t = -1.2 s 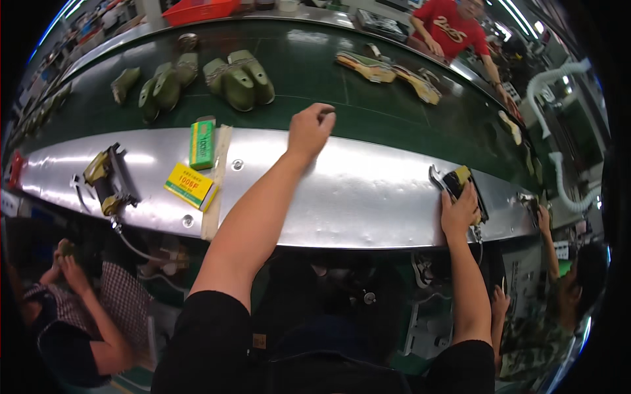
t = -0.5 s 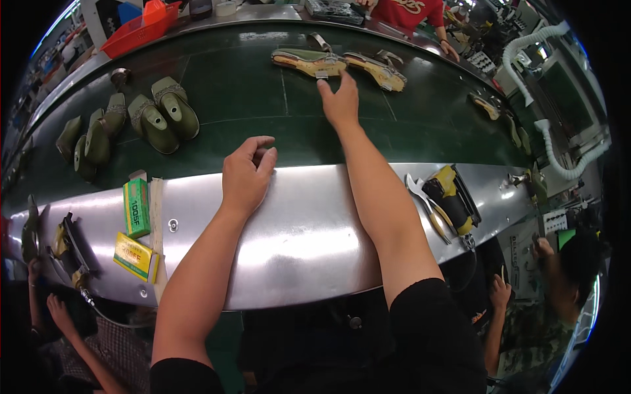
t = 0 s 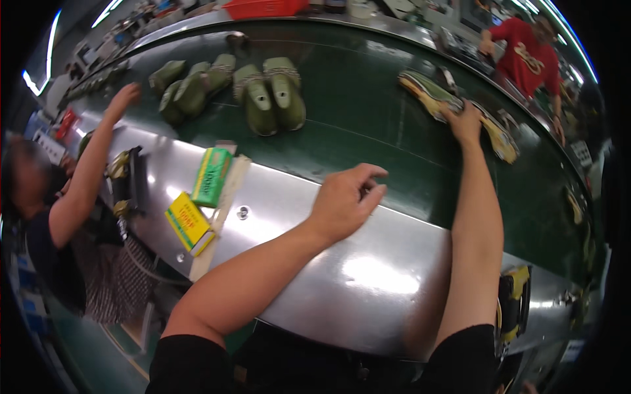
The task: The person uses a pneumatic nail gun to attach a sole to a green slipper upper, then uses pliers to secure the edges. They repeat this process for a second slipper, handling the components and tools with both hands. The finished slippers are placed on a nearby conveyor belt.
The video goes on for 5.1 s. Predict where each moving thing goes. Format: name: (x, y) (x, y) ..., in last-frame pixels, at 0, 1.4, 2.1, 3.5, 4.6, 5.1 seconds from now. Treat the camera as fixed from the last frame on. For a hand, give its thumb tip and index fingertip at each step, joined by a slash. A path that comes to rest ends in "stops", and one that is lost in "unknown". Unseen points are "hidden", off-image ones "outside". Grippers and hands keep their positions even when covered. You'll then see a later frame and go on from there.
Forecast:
green slipper on last with glitter band: (430, 96) (348, 229) (341, 231) (345, 237) (341, 227) (347, 227)
green slipper on last with glitter band: (496, 135) (496, 135) (482, 117) (384, 298) (372, 270) (372, 270)
metallic looped strap: (449, 79) (449, 79) (449, 79) (449, 79) (449, 79) (420, 64)
left hand: (386, 190)/(385, 175) (382, 183)/(385, 154) (372, 170)/(375, 154) (390, 178)/(394, 152) (372, 157)/(376, 148) (371, 163)/(373, 154)
right hand: (446, 107)/(467, 103) (473, 150)/(488, 130) (483, 135)/(498, 132) (392, 205)/(395, 181) (430, 119)/(430, 123) (407, 80)/(433, 64)

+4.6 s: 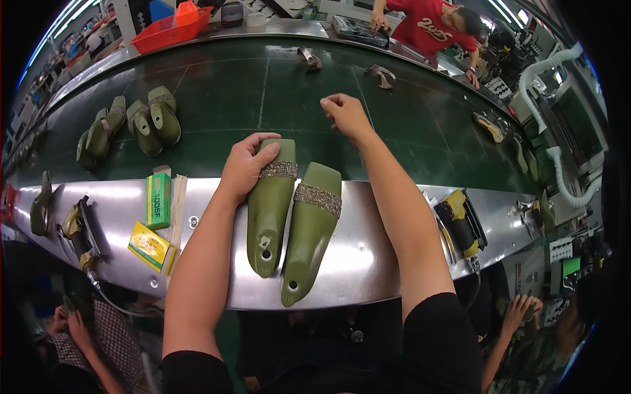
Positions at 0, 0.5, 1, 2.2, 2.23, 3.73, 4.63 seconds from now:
metallic looped strap: (310, 59) (306, 58) (366, 54) (204, 192) (194, 188) (210, 252) (210, 252)
metallic looped strap: (381, 76) (381, 76) (375, 57) (283, 209) (297, 207) (361, 349) (393, 339)
left hand: (278, 145)/(280, 138) (279, 150)/(279, 144) (269, 154)/(271, 146) (188, 149)/(198, 142) (184, 150)/(187, 143) (335, 320)/(340, 310) (304, 263)/(279, 235)
right hand: (322, 101)/(324, 104) (298, 74)/(319, 53) (377, 59)/(379, 58) (311, 162)/(292, 155) (327, 170)/(309, 163) (361, 365)/(382, 359) (417, 329)/(403, 314)

